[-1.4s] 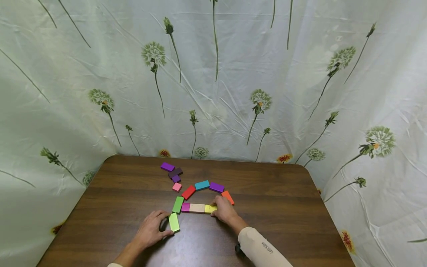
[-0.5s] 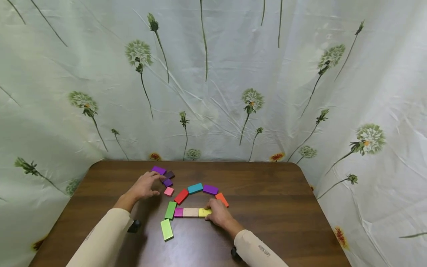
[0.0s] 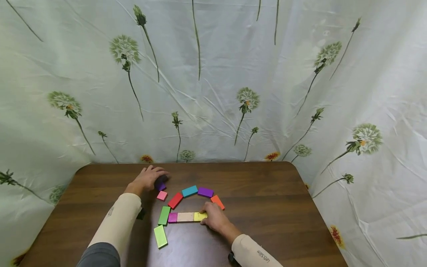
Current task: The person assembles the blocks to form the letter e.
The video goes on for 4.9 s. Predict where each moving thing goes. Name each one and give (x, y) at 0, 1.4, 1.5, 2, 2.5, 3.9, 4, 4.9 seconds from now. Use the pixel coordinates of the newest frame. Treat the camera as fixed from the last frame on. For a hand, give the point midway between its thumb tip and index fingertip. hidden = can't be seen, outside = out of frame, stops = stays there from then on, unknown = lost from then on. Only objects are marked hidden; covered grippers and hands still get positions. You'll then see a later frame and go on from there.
dark brown rectangular block: (162, 178) (152, 191) (152, 196) (167, 221) (183, 242) (182, 254) (181, 254) (175, 254)
left hand: (157, 181) (154, 193) (154, 197) (169, 224) (185, 247) (177, 254) (176, 254) (170, 253)

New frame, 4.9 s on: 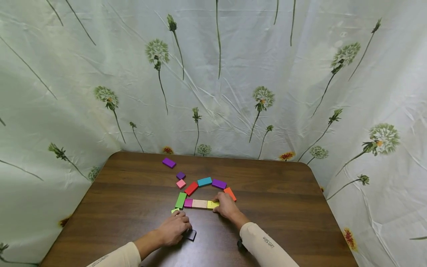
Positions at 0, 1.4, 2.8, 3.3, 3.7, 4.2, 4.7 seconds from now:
left hand: (185, 233) (186, 236) (159, 193) (159, 168) (167, 164) (170, 168) (165, 169)

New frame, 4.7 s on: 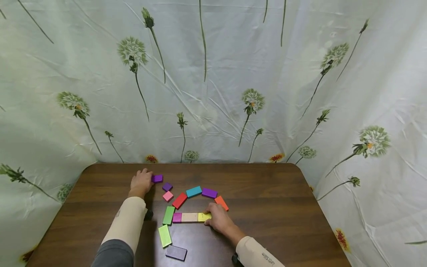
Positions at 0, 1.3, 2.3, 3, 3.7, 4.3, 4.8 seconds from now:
long purple block: (156, 179) (154, 192) (175, 221) (186, 231) (196, 241) (202, 258) (203, 258)
left hand: (149, 179) (153, 195) (177, 223) (189, 234) (197, 246) (202, 262) (205, 265)

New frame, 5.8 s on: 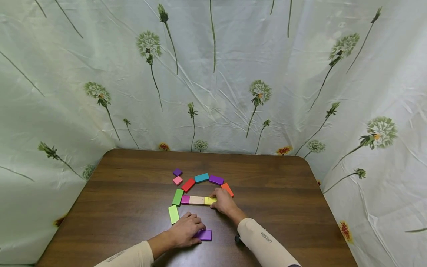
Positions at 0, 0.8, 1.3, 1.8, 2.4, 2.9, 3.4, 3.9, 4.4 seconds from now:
right hand: (208, 204) (208, 204) (208, 204) (208, 204) (208, 204) (208, 204) (207, 205) (206, 202) (188, 181)

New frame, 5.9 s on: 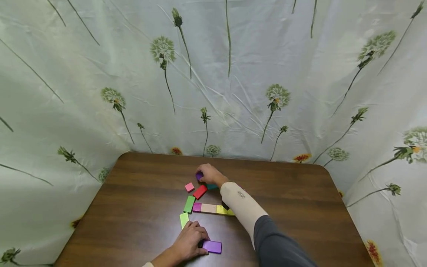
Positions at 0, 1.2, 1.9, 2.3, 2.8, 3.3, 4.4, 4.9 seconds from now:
small dark purple square block: (199, 176) (239, 220) (238, 237) (238, 241) (233, 246) (230, 246) (228, 247) (227, 247)
right hand: (195, 178) (234, 223) (231, 241) (236, 244) (232, 251) (229, 250) (226, 251) (226, 251)

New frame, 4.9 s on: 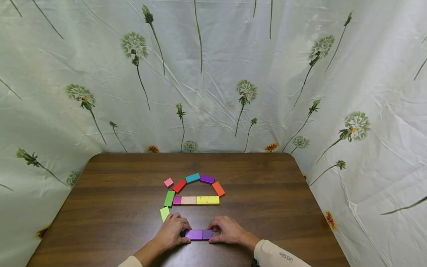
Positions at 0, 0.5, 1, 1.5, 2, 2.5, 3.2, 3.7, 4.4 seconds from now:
small light pink square block: (169, 182) (169, 182) (169, 182) (169, 182) (169, 182) (168, 182) (171, 180) (186, 186) (209, 207)
right hand: (206, 238) (206, 239) (205, 222) (182, 187) (165, 184) (164, 185) (167, 183) (182, 190) (206, 210)

